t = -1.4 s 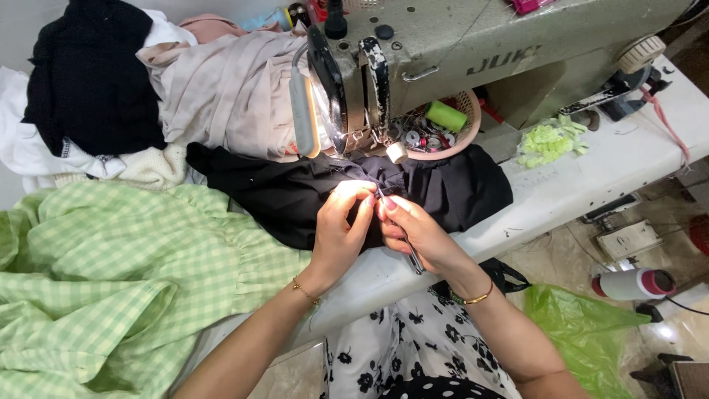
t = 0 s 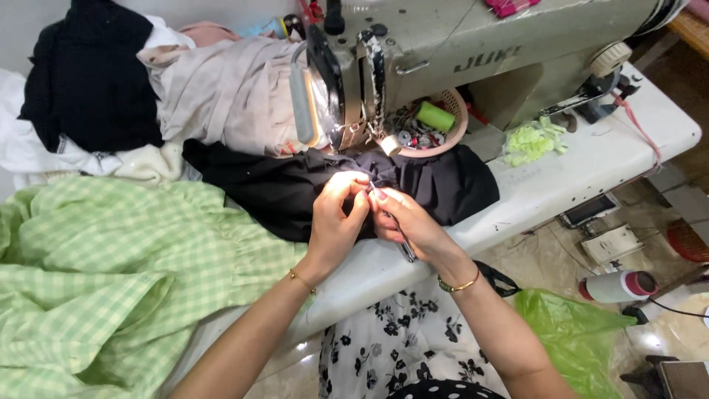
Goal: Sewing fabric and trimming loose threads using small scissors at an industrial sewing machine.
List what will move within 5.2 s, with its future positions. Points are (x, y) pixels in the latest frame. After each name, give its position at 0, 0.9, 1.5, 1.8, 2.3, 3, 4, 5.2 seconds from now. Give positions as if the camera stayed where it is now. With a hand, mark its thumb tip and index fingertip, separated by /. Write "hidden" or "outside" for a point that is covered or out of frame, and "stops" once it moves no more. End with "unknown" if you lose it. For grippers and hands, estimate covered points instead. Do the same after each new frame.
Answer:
small metal thread scissors: (394, 225) (397, 219) (396, 219) (395, 218) (403, 191) (403, 192) (407, 184) (403, 224)
left hand: (364, 193)/(364, 184) (366, 191)/(366, 184) (364, 195)/(363, 196) (363, 195)/(361, 198) (363, 196)/(358, 195) (367, 189)/(359, 190) (368, 192)/(365, 190) (368, 194)/(368, 185)
right hand: (378, 194)/(378, 210) (381, 190)/(380, 207) (381, 192)/(379, 208) (382, 189)/(380, 208) (380, 190)/(385, 172) (379, 201)/(384, 198) (395, 187)/(396, 177) (384, 198)/(384, 218)

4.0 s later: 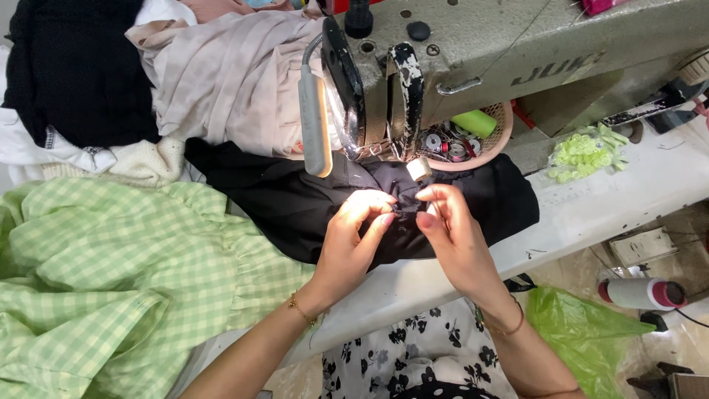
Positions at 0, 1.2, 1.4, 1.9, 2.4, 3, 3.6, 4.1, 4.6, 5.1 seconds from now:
small metal thread scissors: (436, 211) (427, 255) (426, 255) (430, 223) (426, 204) (429, 213) (439, 261) (420, 244) (420, 242) (425, 250)
right hand: (422, 214)/(423, 200) (407, 222)/(405, 243) (406, 221)/(405, 243) (406, 229)/(413, 204) (410, 200)/(417, 199) (407, 207)/(411, 210) (432, 225)/(407, 232) (412, 222)/(392, 235) (411, 224)/(391, 237) (403, 223)/(402, 241)

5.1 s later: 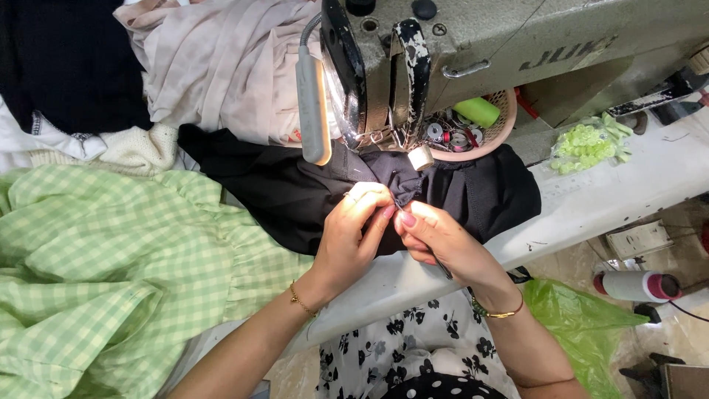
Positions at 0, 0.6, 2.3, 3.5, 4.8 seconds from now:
small metal thread scissors: (427, 244) (431, 215) hidden (457, 248) (459, 202)
black garment: (360, 188) (360, 189) (335, 183) (388, 191) (388, 191)
left hand: (388, 211)/(387, 205) (389, 216)/(389, 209) (428, 203)/(426, 192) (414, 207)/(413, 202) (412, 211)/(411, 203)
right hand: (405, 217)/(403, 235) (408, 205)/(412, 205) unknown

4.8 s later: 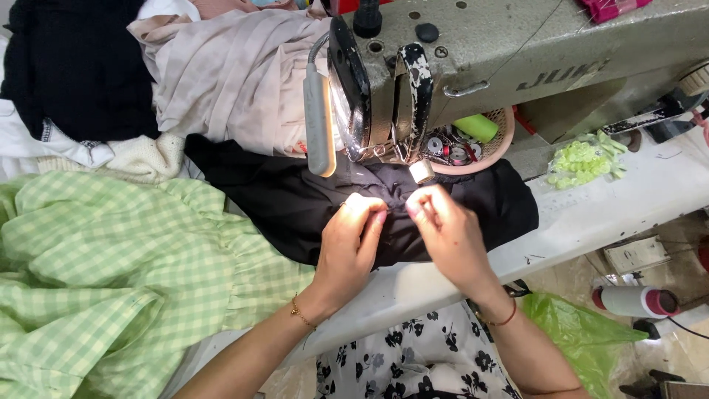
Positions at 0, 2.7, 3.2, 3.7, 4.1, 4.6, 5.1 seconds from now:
small metal thread scissors: (430, 208) (407, 208) (407, 208) (403, 207) (412, 206) (429, 208) (423, 216)
black garment: (361, 197) (351, 204) (347, 203) (339, 202) (342, 194) (350, 195) (354, 191)
right hand: (411, 207)/(415, 206) (392, 207)/(404, 209) (390, 208)/(402, 207) (383, 210)/(395, 206) (393, 207)/(402, 208) (406, 207)/(406, 213) (402, 213)/(405, 218)

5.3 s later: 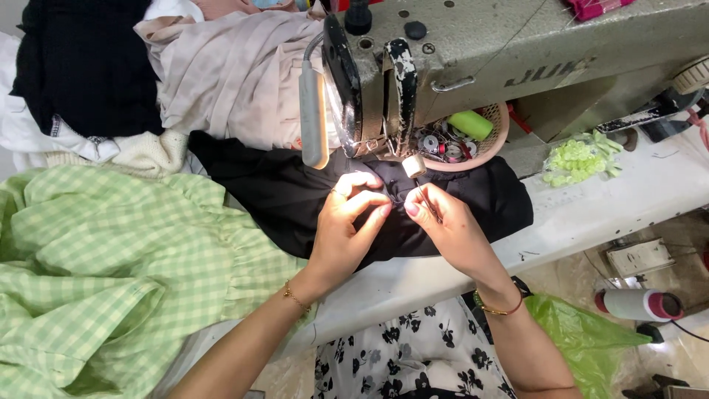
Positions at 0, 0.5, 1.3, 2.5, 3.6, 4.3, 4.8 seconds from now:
small metal thread scissors: (429, 205) (423, 249) (428, 246) (428, 213) (424, 228) (424, 261) (421, 247)
left hand: (385, 209)/(383, 203) (382, 206)/(382, 201) (385, 213)/(388, 203) (369, 202)/(369, 195) (382, 216)/(379, 210) (374, 207)/(371, 202) (377, 209)/(378, 206)
right hand: (409, 205)/(412, 210) (406, 221)/(392, 239) (407, 215)/(409, 235) (406, 206)/(411, 210) (400, 223)/(404, 218) (414, 226)/(391, 237) (405, 220)/(389, 237)

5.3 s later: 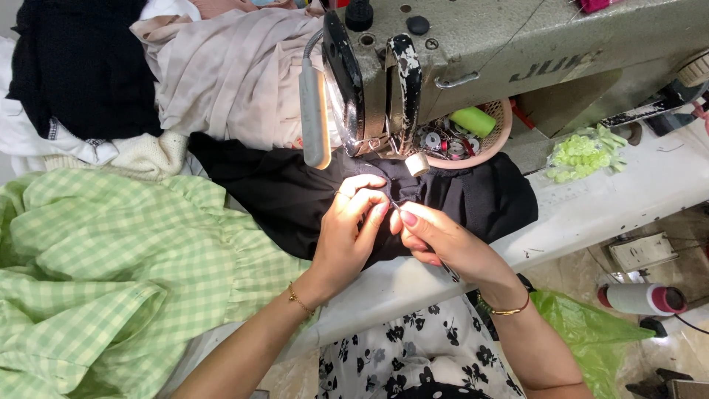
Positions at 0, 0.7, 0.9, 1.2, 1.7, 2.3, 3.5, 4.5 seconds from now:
small metal thread scissors: (428, 244) (431, 240) (432, 240) (430, 240) (435, 250) (425, 211) (426, 249) (428, 245)
right hand: (406, 216)/(398, 236) (409, 208)/(407, 232) (410, 207)/(409, 230) (409, 206)/(407, 229) (410, 214)/(404, 236) (402, 208)/(401, 203) (409, 218)/(395, 235) (406, 214)/(407, 234)

